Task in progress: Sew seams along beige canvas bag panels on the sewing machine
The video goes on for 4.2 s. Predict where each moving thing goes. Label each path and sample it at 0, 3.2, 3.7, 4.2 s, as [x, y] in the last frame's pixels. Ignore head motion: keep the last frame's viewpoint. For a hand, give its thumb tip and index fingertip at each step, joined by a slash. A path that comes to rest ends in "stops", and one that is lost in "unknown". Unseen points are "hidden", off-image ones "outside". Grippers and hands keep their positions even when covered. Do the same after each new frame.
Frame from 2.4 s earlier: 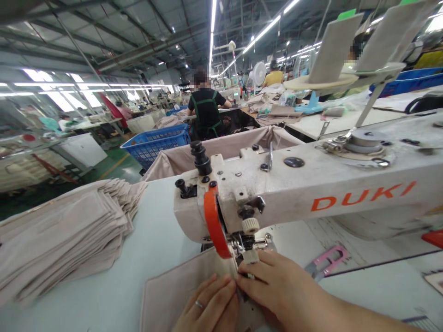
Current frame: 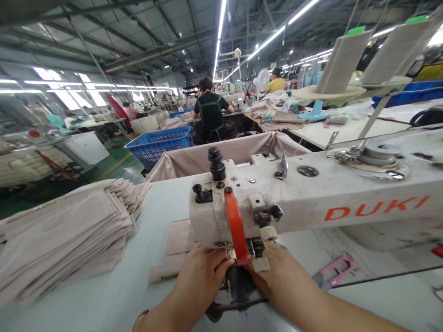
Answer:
beige canvas bag panel with zipper: hidden [71, 221] [69, 228] [157, 304]
left hand: [227, 259]/[231, 263] [73, 233]/[67, 228] [83, 238]/[77, 235] outside

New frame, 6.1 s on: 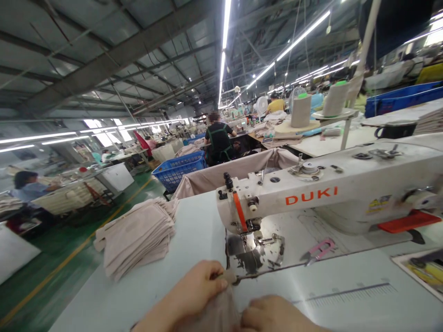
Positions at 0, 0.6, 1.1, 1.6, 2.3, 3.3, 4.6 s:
beige canvas bag panel with zipper: [215, 309] [218, 267] [219, 267] [220, 264] [220, 267] [220, 254] [219, 251]
left hand: [227, 283]/[223, 288] [237, 256]/[249, 252] [235, 253]/[249, 249] [249, 275]/[251, 260] [246, 269]/[257, 263] [244, 262]/[254, 259] [250, 266]/[256, 273]
right hand: [241, 327]/[242, 328] [255, 280]/[249, 274] [252, 282]/[249, 276] [267, 278]/[258, 278] [258, 291]/[262, 288] [256, 281]/[257, 285] [260, 276]/[254, 278]

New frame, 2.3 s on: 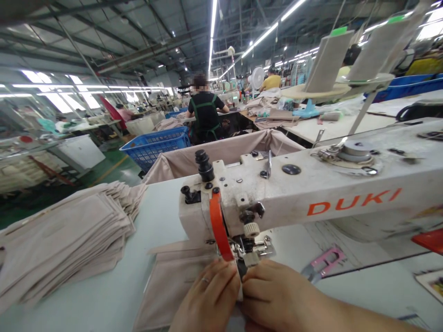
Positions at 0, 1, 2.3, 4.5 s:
beige canvas bag panel with zipper: [190, 288] [192, 268] [190, 264] [175, 259]
left hand: [227, 290]/[242, 279] [225, 281]/[238, 272] [233, 289]/[241, 294] unknown
right hand: [242, 320]/[246, 313] [240, 308]/[241, 310] [246, 301]/[237, 303] [243, 292]/[232, 283]

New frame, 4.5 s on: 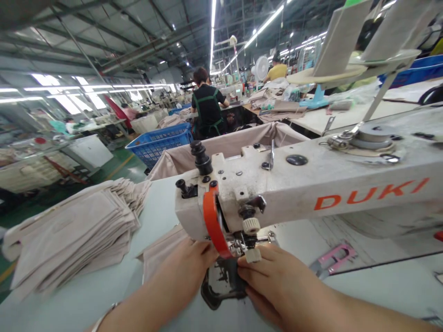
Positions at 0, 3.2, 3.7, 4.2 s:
beige canvas bag panel with zipper: [176, 254] hidden hidden [227, 285]

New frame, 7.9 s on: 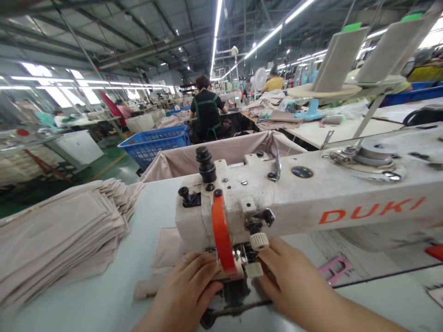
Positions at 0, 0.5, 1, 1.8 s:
left hand: [218, 278]/[224, 267] [217, 279]/[226, 276] [218, 277]/[225, 272] [226, 283]/[236, 281]
right hand: [262, 267]/[250, 265] [248, 283]/[247, 291] [245, 281]/[244, 291] [242, 282]/[240, 296]

